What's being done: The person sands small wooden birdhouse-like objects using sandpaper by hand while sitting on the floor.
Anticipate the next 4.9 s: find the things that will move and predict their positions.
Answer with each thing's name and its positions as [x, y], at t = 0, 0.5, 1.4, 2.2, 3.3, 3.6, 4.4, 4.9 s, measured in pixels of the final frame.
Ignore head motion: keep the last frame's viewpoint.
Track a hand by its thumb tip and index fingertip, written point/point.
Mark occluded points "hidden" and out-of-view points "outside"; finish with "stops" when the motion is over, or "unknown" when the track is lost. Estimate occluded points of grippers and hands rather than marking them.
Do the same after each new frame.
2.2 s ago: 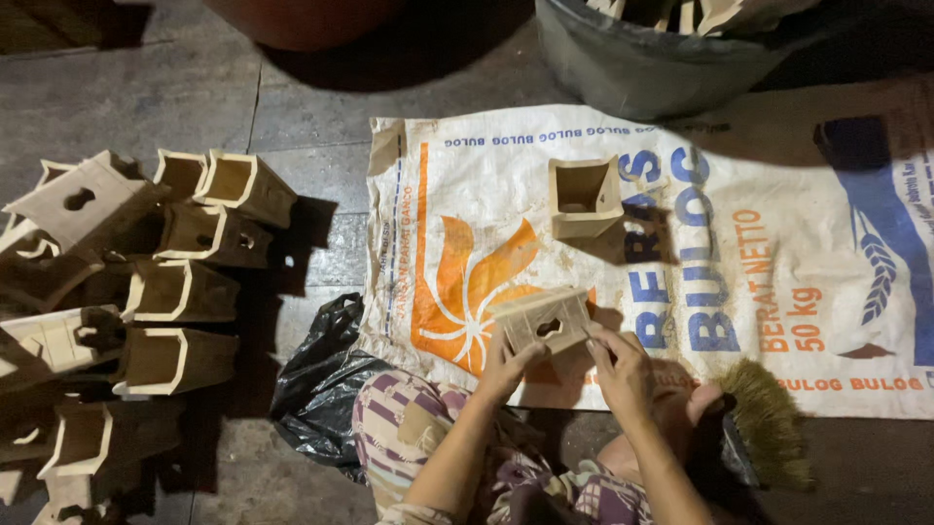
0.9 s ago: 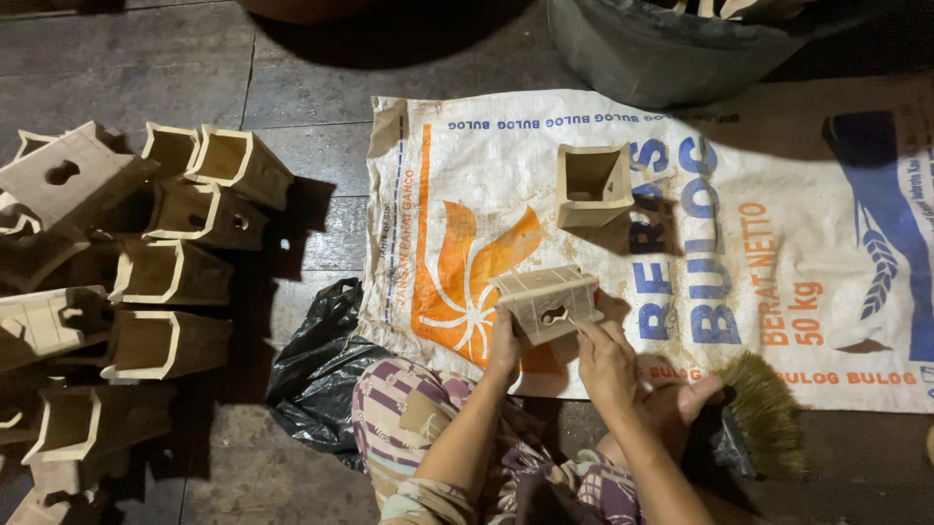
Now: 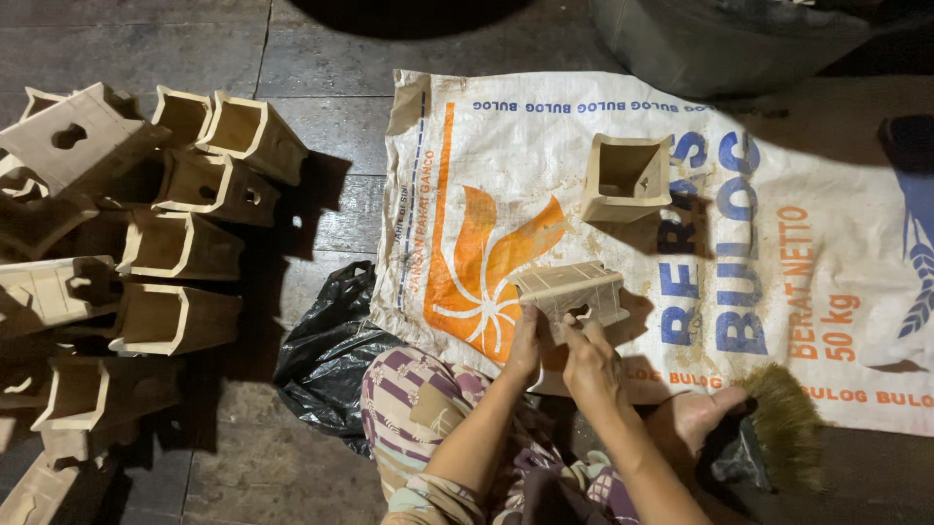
left hand: [527, 297]/[546, 329] [511, 295]/[541, 282] [517, 291]/[550, 282] [564, 306]/[549, 289] [550, 297]/[544, 284] [562, 306]/[557, 286] [563, 308]/[557, 292] [516, 280]/[546, 279]
right hand: [569, 343]/[561, 331] [577, 348]/[566, 339] [554, 349]/[543, 336] [613, 310]/[606, 301] [642, 336]/[634, 329] [609, 310]/[605, 299] [609, 329]/[601, 323] [575, 320]/[567, 309]

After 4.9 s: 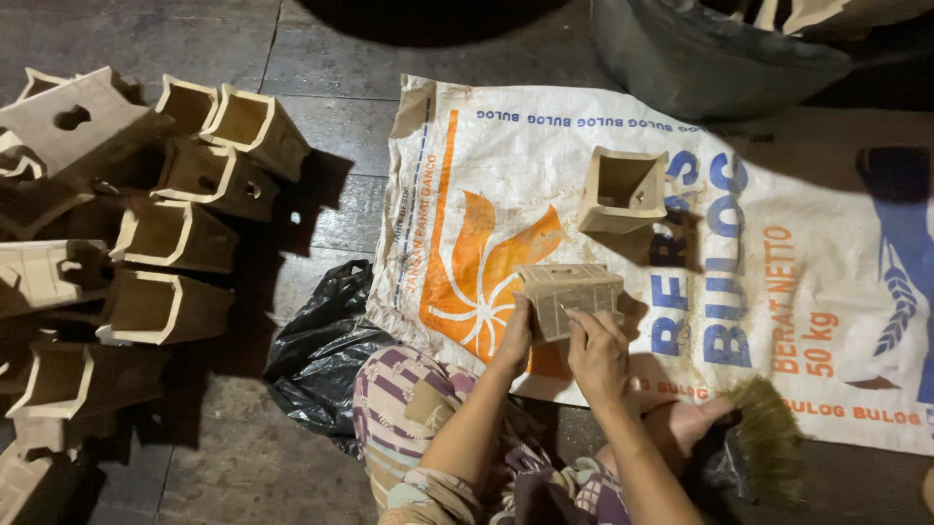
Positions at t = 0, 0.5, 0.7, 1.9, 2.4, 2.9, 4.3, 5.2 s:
thin small scraping tool: [568, 309] [558, 303] [559, 303] [540, 310] hidden hidden hidden [593, 294]
left hand: [520, 283]/[548, 284] [524, 289]/[551, 286] [526, 289]/[548, 285] [528, 292]/[551, 288] [527, 285]/[562, 286] [583, 314]/[574, 300] [529, 279]/[552, 320] [572, 301]/[566, 291]
right hand: [575, 324]/[567, 314] [566, 315]/[560, 306] [567, 317]/[559, 308] [554, 321]/[546, 312] [550, 342]/[543, 330] [623, 337]/[615, 326] [632, 384]/[624, 373] [605, 300]/[599, 293]

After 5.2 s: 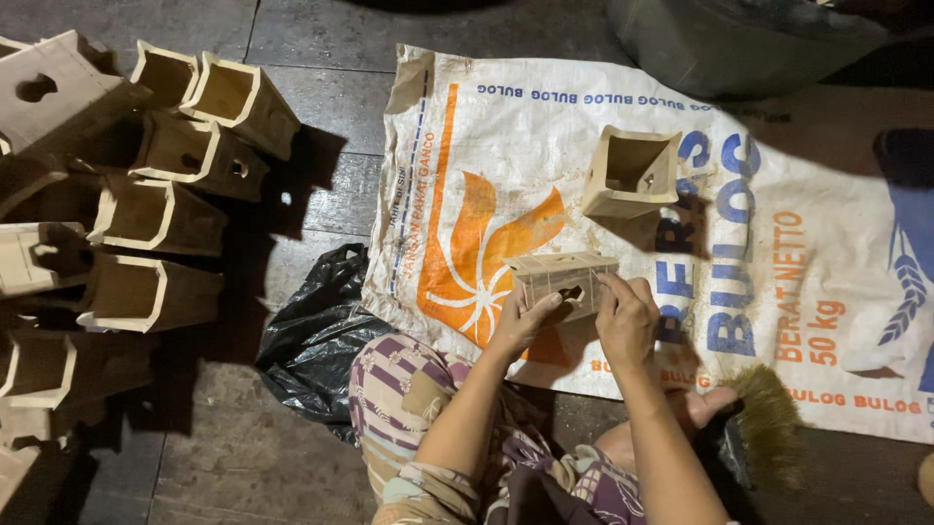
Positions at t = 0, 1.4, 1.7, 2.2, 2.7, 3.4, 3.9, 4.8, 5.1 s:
thin small scraping tool: [594, 281] [577, 306] [553, 277] hidden hidden hidden hidden [612, 277] [611, 275]
left hand: [574, 290]/[567, 279] [521, 266]/[547, 273] [513, 269]/[545, 276] [519, 267]/[553, 285] [516, 263]/[548, 270] [513, 263]/[549, 277] [517, 271]/[547, 282] [577, 294]/[565, 277] [574, 290]/[563, 282]
right hand: [606, 288]/[601, 281] [590, 311]/[582, 307] [559, 286]/[554, 280] [562, 303]/[554, 294] [574, 361]/[567, 358] [541, 289]/[532, 280] [545, 338]/[539, 333] [617, 284]/[611, 276] [618, 286]/[609, 279]

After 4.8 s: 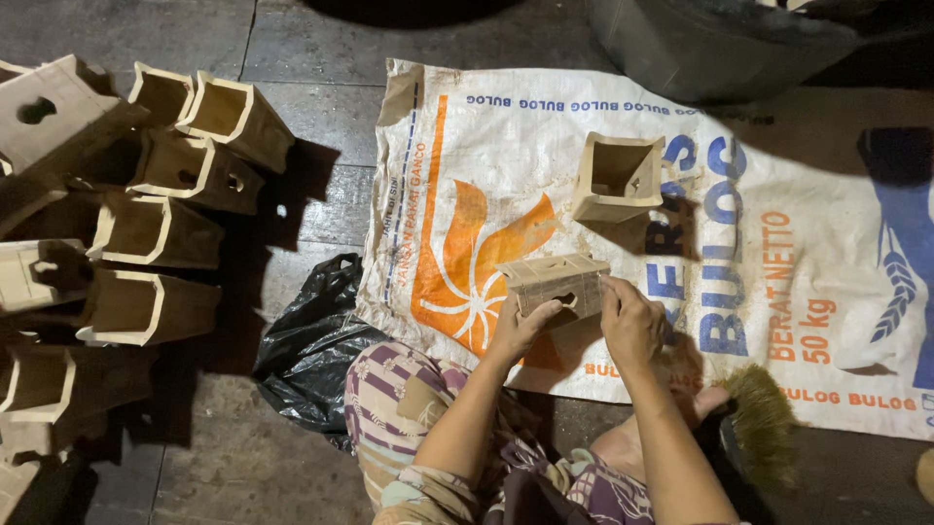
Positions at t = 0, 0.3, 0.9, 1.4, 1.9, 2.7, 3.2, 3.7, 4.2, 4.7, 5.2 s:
small tan birdhouse-like box: [556, 287] [558, 284] [560, 301] [567, 307] [567, 305] [567, 301] [577, 313] [575, 308] [574, 307] [586, 304] [589, 309]
thin small scraping tool: [601, 283] [601, 281] [609, 305] [616, 325] hidden hidden hidden hidden hidden hidden hidden
left hand: [566, 301]/[555, 284] [564, 297]/[553, 288] [522, 277]/[541, 310] [557, 343]/[556, 320] [560, 335]/[550, 298] [556, 336]/[555, 294] [560, 338]/[562, 306] [563, 329]/[570, 297] [564, 329]/[570, 293] [577, 340]/[566, 313] [581, 349]/[569, 322]
right hand: [607, 290]/[601, 282] [609, 292]/[599, 284] [641, 374]/[632, 366] [620, 329]/[616, 320] [600, 318]/[592, 312] [606, 298]/[593, 316] [611, 323]/[606, 321] [622, 322]/[606, 336] [613, 328]/[606, 328] [624, 338]/[619, 332] [618, 343]/[613, 339]

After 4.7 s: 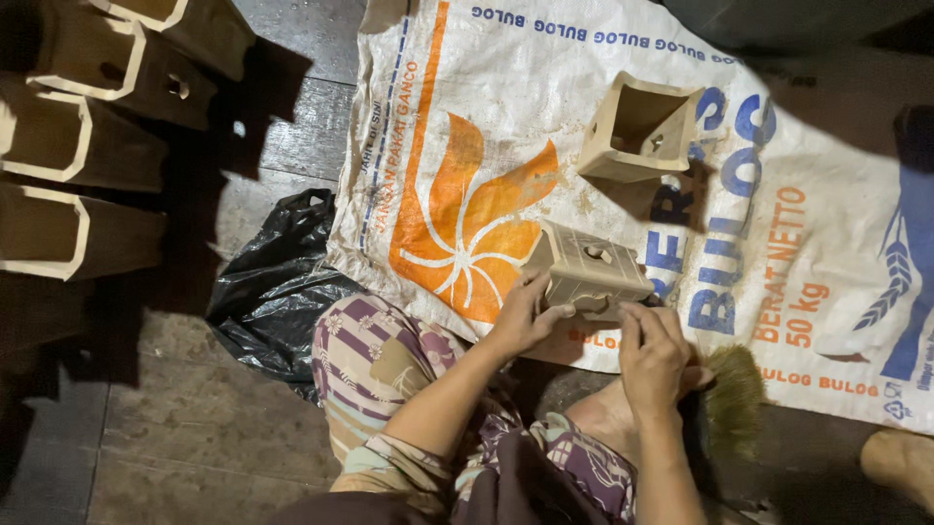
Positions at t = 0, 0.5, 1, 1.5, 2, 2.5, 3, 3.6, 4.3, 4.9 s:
small tan birdhouse-like box: [590, 273] [591, 277] [592, 275] [591, 272] [581, 280] [585, 278] [577, 270] [577, 266] [581, 269] [570, 252]
left hand: [575, 311]/[566, 281] [576, 320]/[566, 289] [575, 319]/[568, 286] [575, 317]/[569, 279] [557, 276]/[560, 262] [573, 284]/[569, 268] [546, 264]/[549, 257] [551, 248]/[541, 256] [552, 255]/[550, 251] [579, 276]/[570, 250]
right hand: [626, 313]/[621, 307] [617, 317]/[613, 313] [623, 319]/[619, 318] [630, 316]/[623, 318] [632, 300]/[631, 289] [628, 293]/[617, 290] [635, 335]/[626, 324] [579, 301]/[576, 293] [572, 313]/[564, 303] [611, 325]/[612, 316]

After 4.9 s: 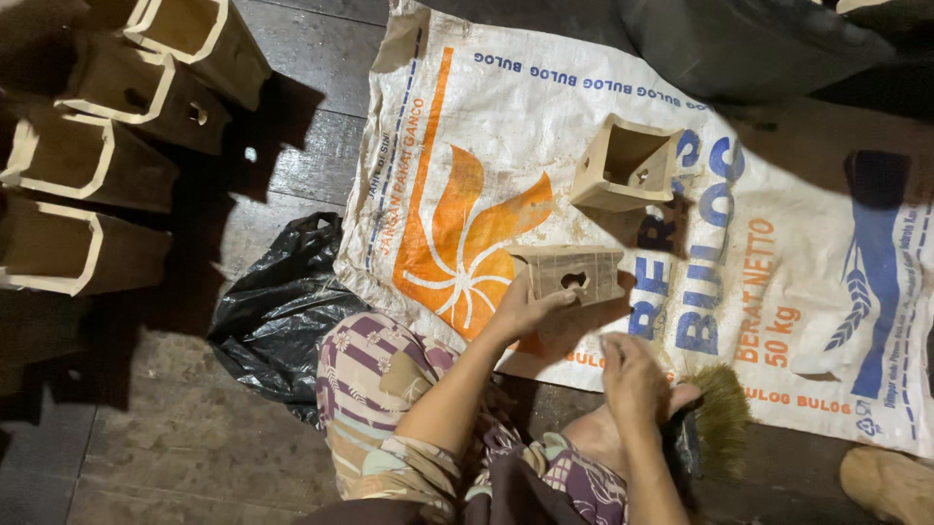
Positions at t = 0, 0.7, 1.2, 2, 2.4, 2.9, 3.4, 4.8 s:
small tan birdhouse-like box: [569, 274] [572, 278] [574, 272] [571, 287] [569, 272] [576, 274] [576, 277] [576, 255]
thin small scraping tool: [585, 298] [604, 278] [602, 283] [599, 292] hidden hidden hidden [616, 272]
left hand: [579, 296]/[569, 273] [581, 301]/[567, 279] [584, 285]/[572, 269] [566, 272]/[564, 264] [544, 267]/[524, 249] [559, 227]/[542, 200] [530, 240]/[523, 202] [525, 240]/[552, 236]
right hand: [607, 346]/[607, 337] [614, 284]/[608, 278] [603, 350]/[604, 355] [606, 302]/[602, 296] [599, 305]/[593, 300] [607, 305]/[607, 291] [614, 314]/[608, 309] [619, 280]/[619, 268]

